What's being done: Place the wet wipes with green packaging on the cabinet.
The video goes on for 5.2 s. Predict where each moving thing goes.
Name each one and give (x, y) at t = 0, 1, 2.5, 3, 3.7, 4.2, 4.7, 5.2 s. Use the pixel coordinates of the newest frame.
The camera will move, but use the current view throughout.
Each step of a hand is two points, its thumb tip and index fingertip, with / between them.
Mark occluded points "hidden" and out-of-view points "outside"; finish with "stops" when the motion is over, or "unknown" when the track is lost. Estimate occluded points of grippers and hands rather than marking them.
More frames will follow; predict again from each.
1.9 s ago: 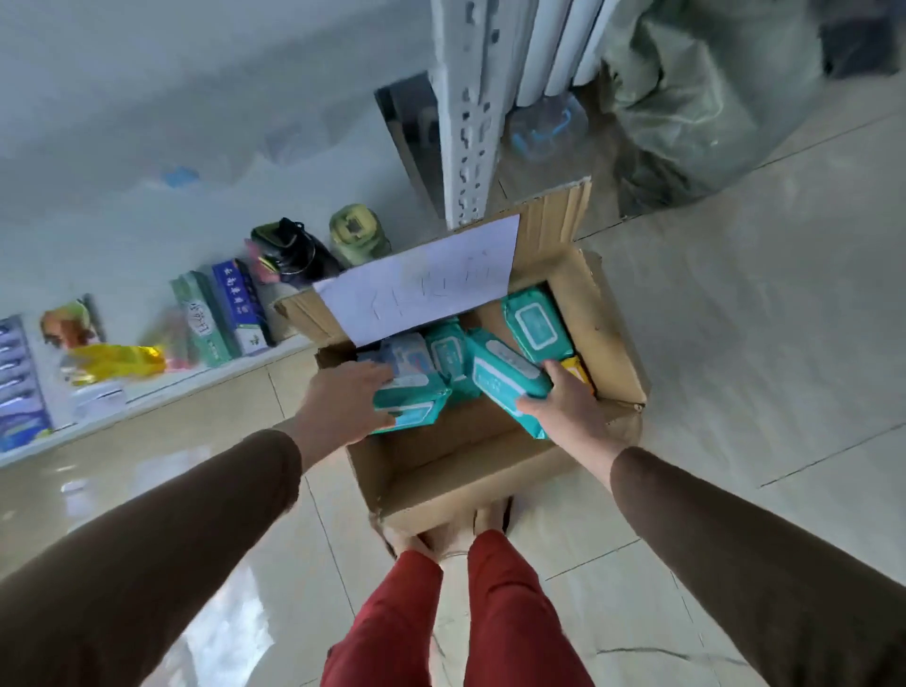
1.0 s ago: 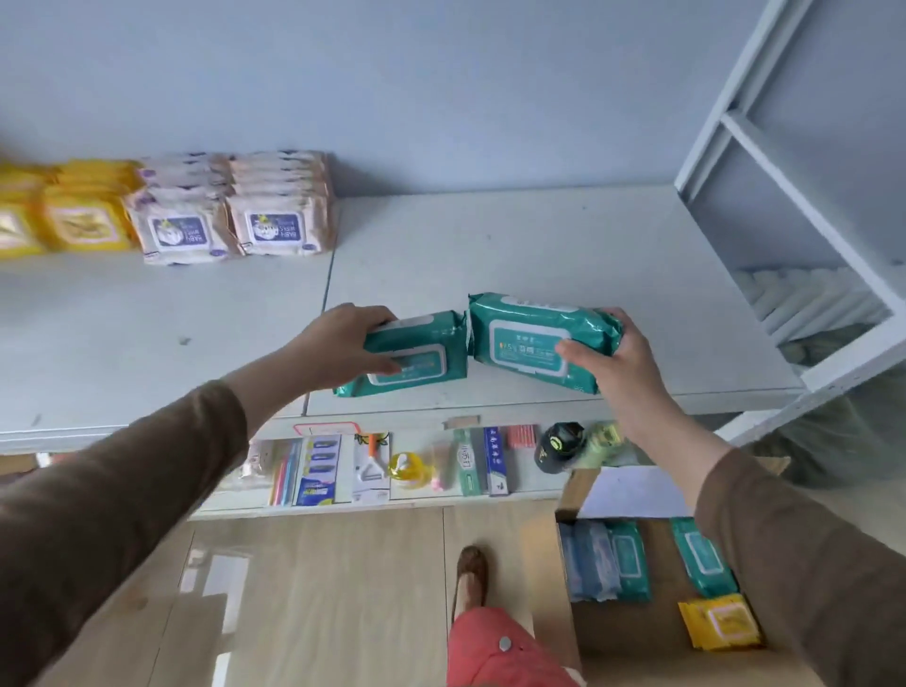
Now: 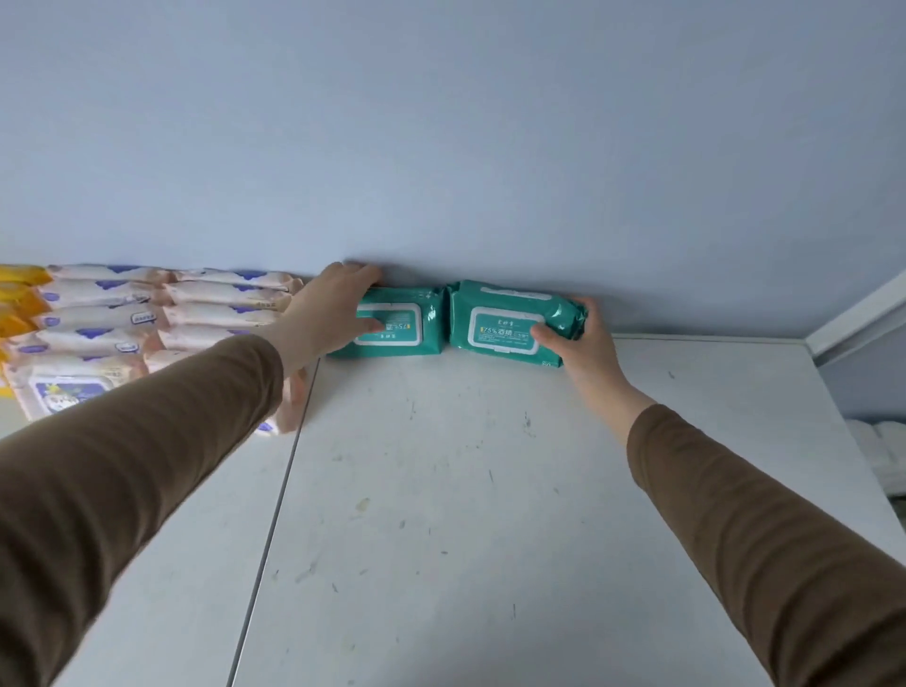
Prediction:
green wet wipes pack: (389, 322) (382, 301) stops
green wet wipes pack: (512, 324) (511, 299) stops
green wet wipes pack: outside outside outside outside outside outside (296, 670) (397, 390)
green wet wipes pack: outside outside outside outside outside outside (510, 660) (527, 373)
left hand: (378, 324)/(375, 289) (473, 634)/(478, 573) outside outside outside outside outside/(253, 663) (384, 408)/(385, 365)
right hand: (527, 333)/(553, 309) (603, 682)/(611, 643) outside outside outside outside outside/(580, 660) (551, 383)/(560, 344)

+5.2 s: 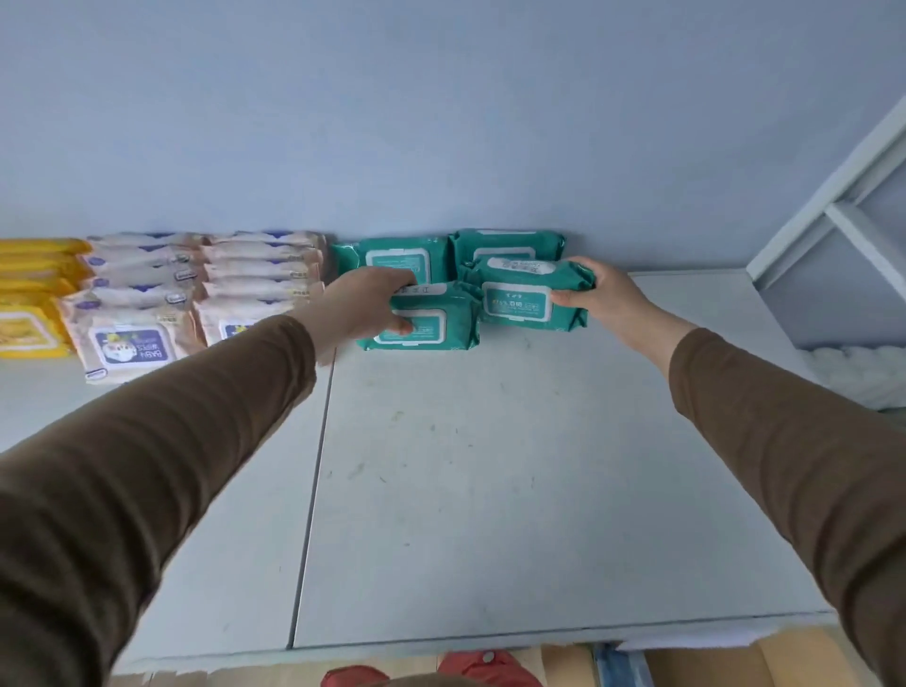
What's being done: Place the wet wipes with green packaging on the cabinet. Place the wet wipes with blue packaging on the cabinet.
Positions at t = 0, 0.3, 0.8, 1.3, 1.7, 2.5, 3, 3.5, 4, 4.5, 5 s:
green wet wipes pack: (419, 319) (410, 292) (408, 289) (394, 288) stops
green wet wipes pack: (527, 295) (513, 282) (513, 282) (519, 289) stops
light blue wet wipes pack: outside outside outside outside outside outside (638, 685) (659, 686) outside outside outside
left hand: (411, 329)/(409, 296) (405, 303)/(398, 260) (404, 299)/(392, 260) (462, 379)/(453, 316) (666, 648)/(681, 579) outside outside/(602, 655) outside/(612, 676) outside outside outside
right hand: (547, 300)/(551, 270) (533, 279)/(550, 262) (521, 293)/(548, 274) (572, 401)/(595, 370) (812, 670)/(808, 641) outside outside outside outside outside outside

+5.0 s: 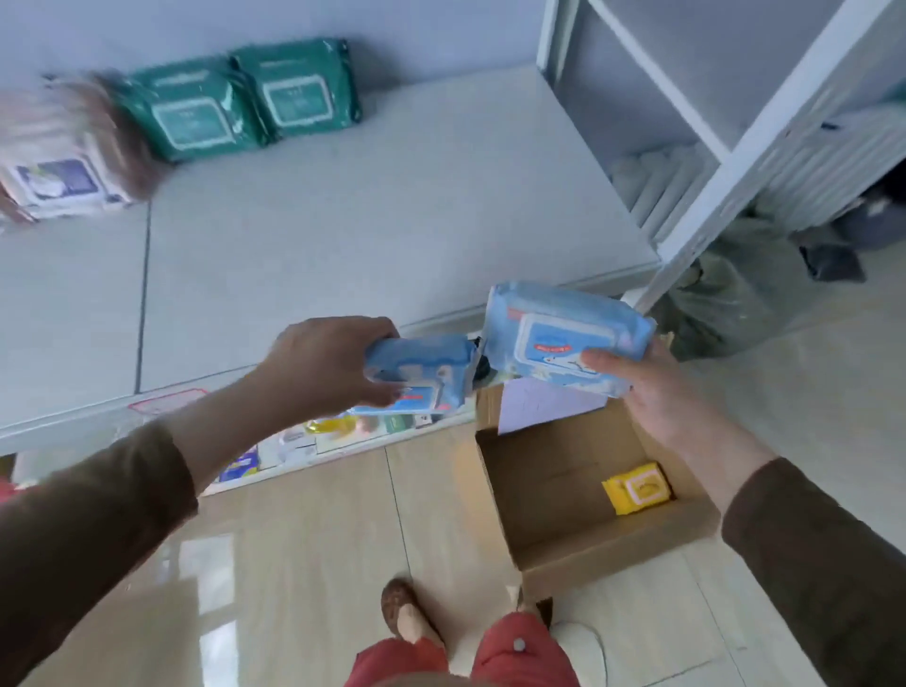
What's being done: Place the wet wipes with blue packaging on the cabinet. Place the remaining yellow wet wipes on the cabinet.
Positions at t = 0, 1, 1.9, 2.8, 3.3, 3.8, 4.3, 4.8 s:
light blue wet wipes pack: (566, 340) (508, 122) (422, 105) stops
light blue wet wipes pack: (415, 375) (411, 57) (416, 58) (407, 51) stops
left hand: (395, 390)/(388, 352) (414, 53)/(396, 32) (389, 57)/(390, 35) (374, 134)/(374, 105) (502, 345)/(511, 318) (621, 494)/(615, 472) (605, 494)/(595, 475) (609, 494)/(610, 483)
right hand: (578, 358)/(570, 320) (514, 111)/(522, 100) (430, 87)/(448, 66) (455, 159)/(471, 134) (618, 369)/(613, 348) (703, 489)/(696, 469) (650, 483)/(639, 463) (644, 494)/(635, 475)

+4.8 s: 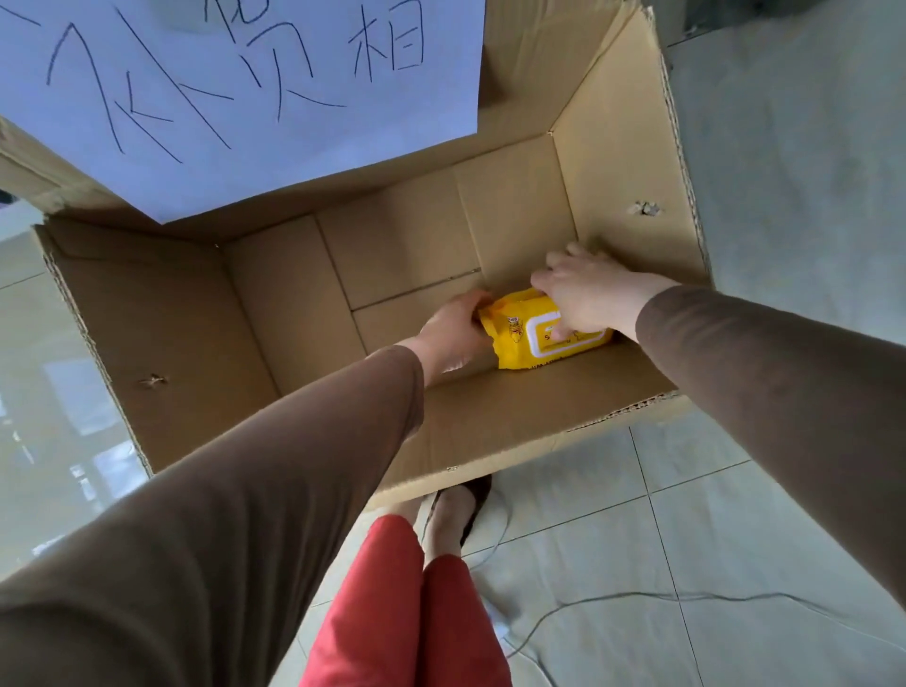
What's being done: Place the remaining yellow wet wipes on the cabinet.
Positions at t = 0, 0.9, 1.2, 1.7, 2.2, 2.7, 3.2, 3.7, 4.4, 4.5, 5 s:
yellow wet wipes pack: (545, 327) (574, 347) hidden hidden hidden hidden hidden hidden hidden hidden hidden
yellow wet wipes pack: hidden (412, 314) outside hidden hidden hidden hidden hidden hidden hidden hidden
left hand: (487, 334)/(497, 309) (396, 332)/(373, 305) unknown
right hand: (555, 332)/(546, 291) (576, 371)/(583, 320) unknown

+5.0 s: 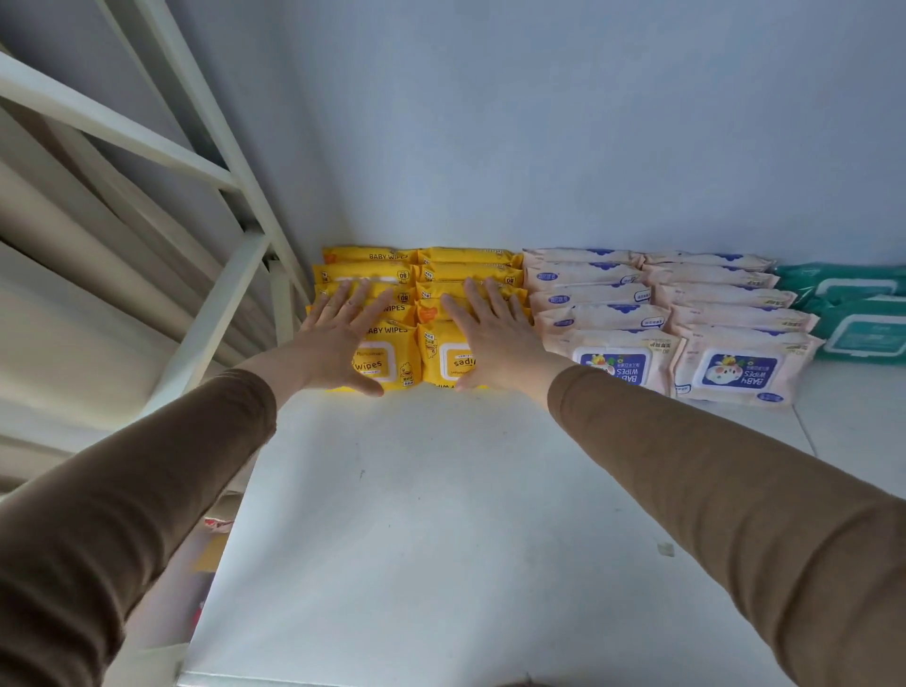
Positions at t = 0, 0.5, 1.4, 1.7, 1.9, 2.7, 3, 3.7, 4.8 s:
left hand: (389, 385)/(385, 285) (396, 303)/(383, 264) (649, 357)/(634, 296) (744, 345)/(727, 284) (863, 348)/(843, 288) (795, 403)/(793, 337) outside outside outside
right hand: (453, 384)/(449, 291) (427, 304)/(453, 268) (708, 329)/(706, 296) (802, 344)/(792, 302) outside (903, 326)/(904, 269) outside outside outside

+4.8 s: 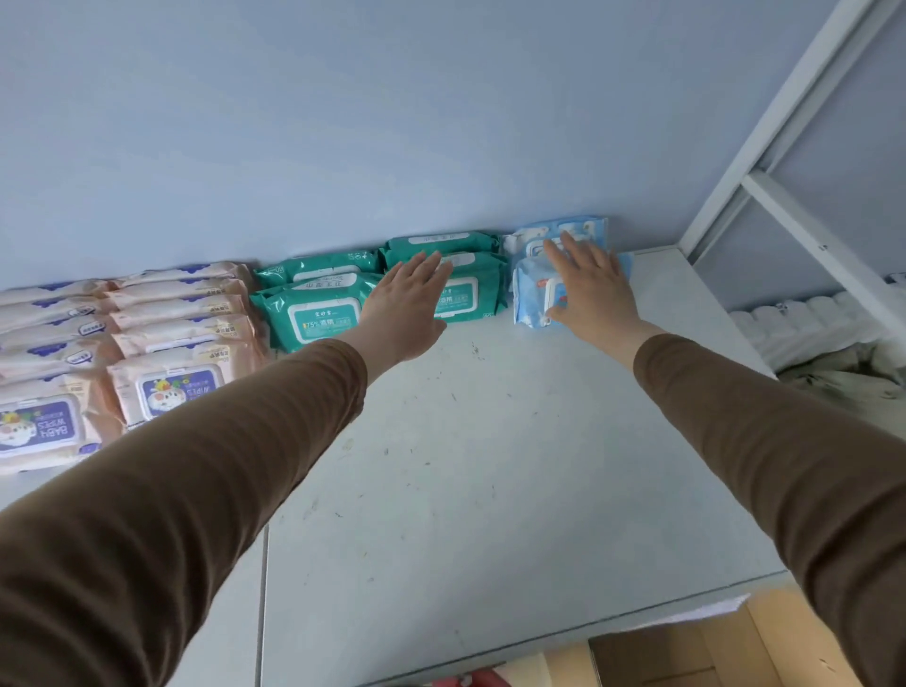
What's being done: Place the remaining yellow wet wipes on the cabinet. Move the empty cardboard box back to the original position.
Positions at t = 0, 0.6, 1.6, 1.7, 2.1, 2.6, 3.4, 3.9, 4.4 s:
open cardboard box with paper label: (694, 652) (694, 652) (694, 652) (694, 652) (688, 682) outside outside outside outside
left hand: (444, 316)/(446, 256) (538, 586)/(547, 532) outside outside outside outside outside outside outside
right hand: (553, 310)/(550, 246) (679, 593)/(674, 543) outside outside/(876, 686) (836, 681)/(846, 667) outside outside outside outside

